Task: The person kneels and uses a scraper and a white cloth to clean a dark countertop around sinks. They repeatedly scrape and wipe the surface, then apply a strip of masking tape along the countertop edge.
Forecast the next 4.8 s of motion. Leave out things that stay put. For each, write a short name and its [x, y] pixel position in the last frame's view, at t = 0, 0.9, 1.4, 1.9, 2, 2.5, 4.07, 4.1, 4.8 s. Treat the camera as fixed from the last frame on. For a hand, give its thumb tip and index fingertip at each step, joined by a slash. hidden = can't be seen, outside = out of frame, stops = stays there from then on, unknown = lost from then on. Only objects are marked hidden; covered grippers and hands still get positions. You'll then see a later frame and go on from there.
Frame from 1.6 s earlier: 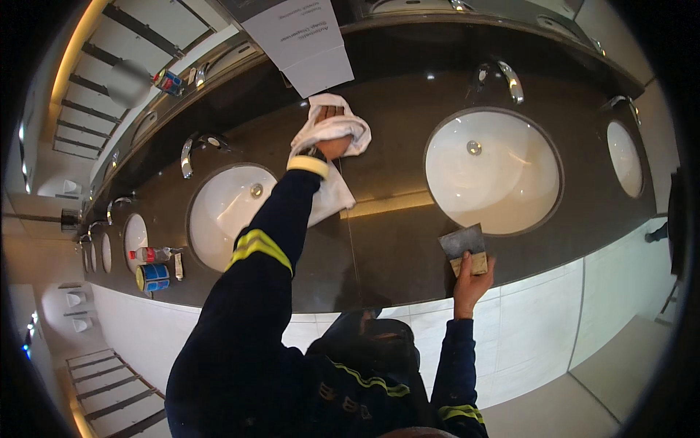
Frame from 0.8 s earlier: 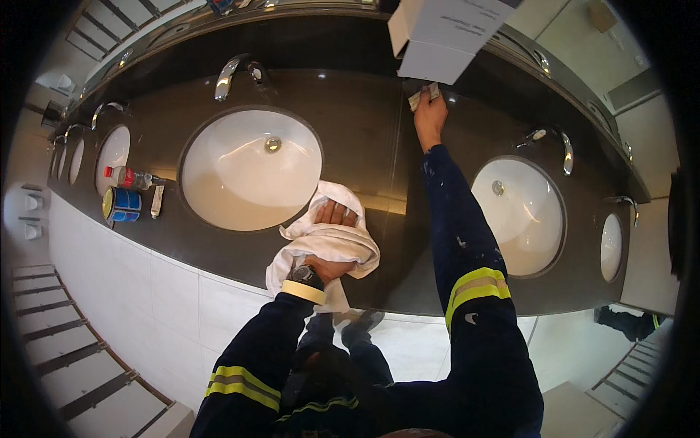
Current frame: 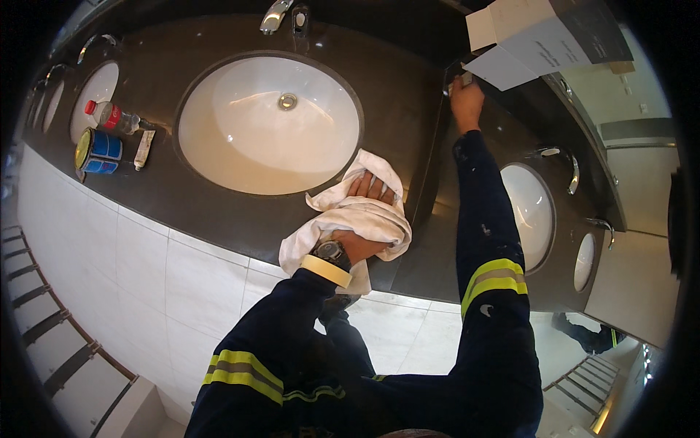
white cloth: [352, 219] [353, 217] [353, 216] [354, 204] [356, 204] [353, 208] [359, 263] [361, 288] [383, 235]
metal scraper with wooden handle: [457, 80] [459, 79] [459, 100] [440, 180] [431, 217] [379, 333] [479, 247] [481, 249] [480, 241]
roll of masking tape: [326, 270] [329, 266] [331, 264] [330, 252] [330, 251] [319, 252] [307, 304] [305, 328] [293, 287]
right hand: [455, 73]/[462, 83] [457, 75]/[463, 76] [459, 95]/[463, 94] [441, 192]/[446, 188] [432, 225]/[438, 219] [386, 339]/[389, 333] [479, 255]/[474, 254] [478, 254]/[473, 254] [479, 248]/[475, 248]

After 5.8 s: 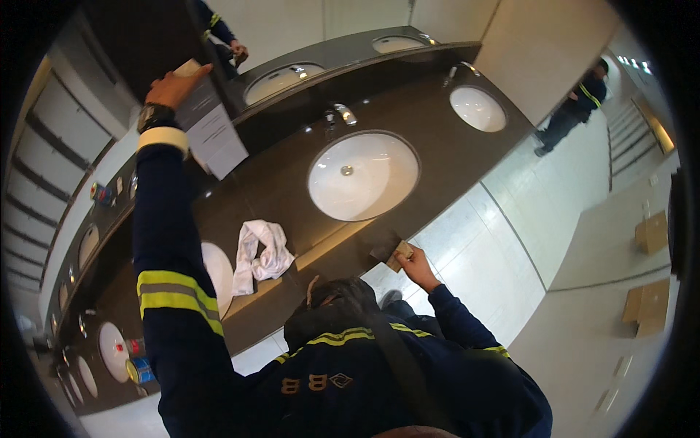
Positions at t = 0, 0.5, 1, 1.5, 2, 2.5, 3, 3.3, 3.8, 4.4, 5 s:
metal scraper with wooden handle: [392, 251] [480, 274] [505, 310] [513, 303] [526, 267] [501, 152] [438, 99] [434, 94] [429, 94] [428, 93] [471, 120]
open white and grey cardboard box: [208, 126] [150, 118] [312, 6] [402, 94] [398, 108] stops
roll of masking tape: [163, 140] [88, 125] [234, 104] [379, 151] [369, 174] [391, 265] [434, 371] hidden hidden hidden hidden
left hand: [213, 73]/[176, 74] [144, 58]/[119, 60] outside [395, 89]/[371, 68] [379, 132]/[361, 111] [386, 208]/[373, 197] [408, 335]/[404, 338] [449, 320]/[447, 324] [452, 311]/[449, 316] [453, 306]/[449, 311] [435, 300]/[431, 304]
right hand: [397, 255]/[396, 250] [485, 281]/[484, 281] [500, 318]/[505, 311] [508, 299]/[508, 306] [528, 267]/[529, 272] [505, 150]/[501, 150] [437, 92]/[440, 96] [430, 89]/[431, 90] [425, 90]/[426, 88] [422, 90]/[422, 88] [469, 113]/[466, 114]

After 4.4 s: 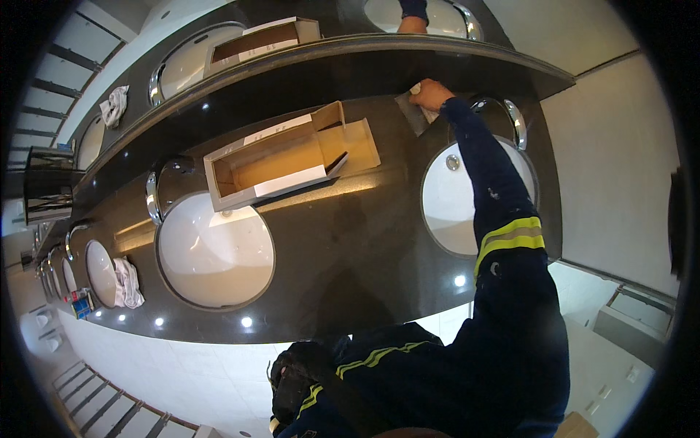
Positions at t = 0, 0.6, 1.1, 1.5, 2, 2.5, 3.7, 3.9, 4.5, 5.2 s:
metal scraper with wooden handle: [417, 109] [459, 196] [536, 170] [535, 157] [522, 203] [402, 301] [135, 250] [119, 230] [123, 188] [102, 191]
roll of masking tape: hidden hidden hidden hidden [336, 407] [355, 418] hidden hidden [110, 324] [109, 323]
left hand: [292, 379]/[291, 378] [282, 362]/[281, 360] [296, 354]/[294, 351] [330, 352]/[325, 349] [353, 360]/[345, 354] [350, 385]/[348, 380] [240, 401]/[240, 399] [198, 391]/[197, 389] [114, 292]/[105, 282] [115, 294]/[107, 283]
right hand: [403, 100]/[413, 94] [462, 186]/[462, 179] [540, 157]/[538, 159] [538, 149]/[535, 151] [524, 193]/[518, 190] [398, 299]/[393, 287] [138, 249]/[138, 246] [119, 230]/[120, 224] [125, 186]/[127, 180] [102, 192]/[106, 185]

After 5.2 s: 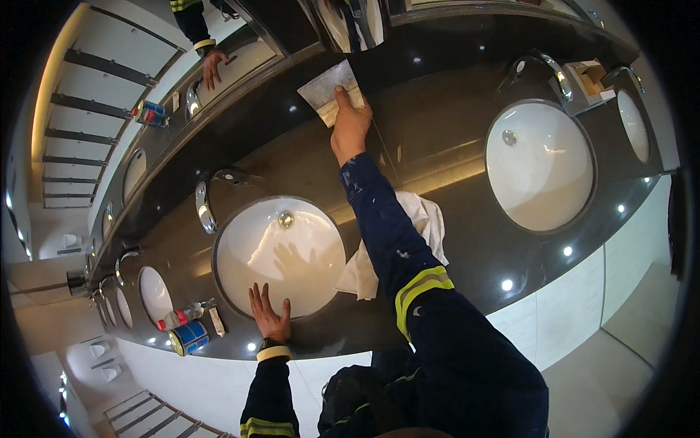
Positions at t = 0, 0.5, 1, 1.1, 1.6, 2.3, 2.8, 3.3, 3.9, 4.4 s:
metal scraper with wooden handle: [331, 92] [334, 103] [337, 103] [332, 102] [331, 87] [328, 101] [332, 99] [323, 99] [457, 144] [454, 106]
right hand: [338, 89]/[344, 83] [340, 94]/[343, 89] [340, 94]/[344, 89] [338, 91]/[341, 85] [333, 81]/[337, 75] [326, 96]/[327, 93] [337, 95]/[344, 89] [325, 94]/[326, 90] [456, 124]/[461, 118] [457, 106]/[466, 96]

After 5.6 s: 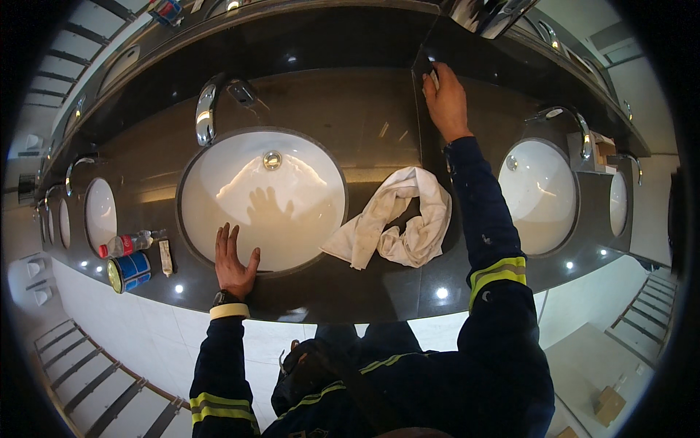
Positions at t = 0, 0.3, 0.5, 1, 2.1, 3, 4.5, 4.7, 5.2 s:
white cloth: [396, 219] [396, 219] [396, 219] [396, 219] [274, 266] [383, 93] [428, 226] [369, 333] [367, 287]
metal scraper with wooden handle: [425, 69] [423, 68] [426, 67] [437, 147] [425, 341] [425, 410] [344, 436] [354, 421] [432, 368]
roll of masking tape: [230, 311] [230, 312] [230, 310] [231, 305] [239, 341] [321, 117] [345, 242] [325, 330] [275, 316]
left hand: [255, 250]/[236, 227] [255, 250]/[236, 227] [255, 249]/[235, 226] [263, 246]/[240, 220] [269, 286]/[255, 259] [385, 85]/[391, 72] [415, 244]/[434, 230] [368, 344]/[378, 338] [352, 292]/[354, 272]
right hand: [428, 75]/[433, 63] [422, 78]/[429, 66] [425, 81]/[431, 68] [435, 153]/[441, 137] [429, 336]/[435, 331] [421, 403]/[423, 403] [342, 430]/[343, 429] [351, 416]/[352, 415] [435, 365]/[437, 357]

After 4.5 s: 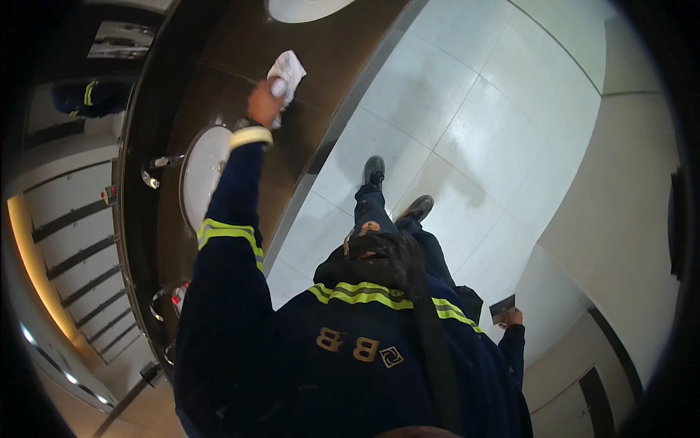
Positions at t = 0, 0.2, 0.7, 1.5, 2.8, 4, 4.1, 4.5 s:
white cloth: [284, 77] [389, 180] [302, 143] [255, 195] stops
metal scraper with wooden handle: [503, 310] [496, 284] [465, 148] [320, 59] stops
roll of masking tape: [250, 138] [336, 206] [270, 221] [257, 283] [292, 408] [345, 270] [360, 251] [415, 158]
left hand: [289, 91]/[284, 74] [386, 185]/[390, 173] [277, 152]/[273, 144] [181, 217]/[184, 195] [331, 409]/[272, 415] [334, 314]/[320, 324] [337, 297]/[324, 304] [317, 297]/[249, 225]
right hand: [501, 307]/[503, 306] [495, 284]/[497, 283] [469, 144]/[470, 139] [340, 108]/[328, 88] [328, 405]/[254, 397] [415, 267]/[384, 258] [426, 250]/[395, 238] [446, 108]/[388, 106]

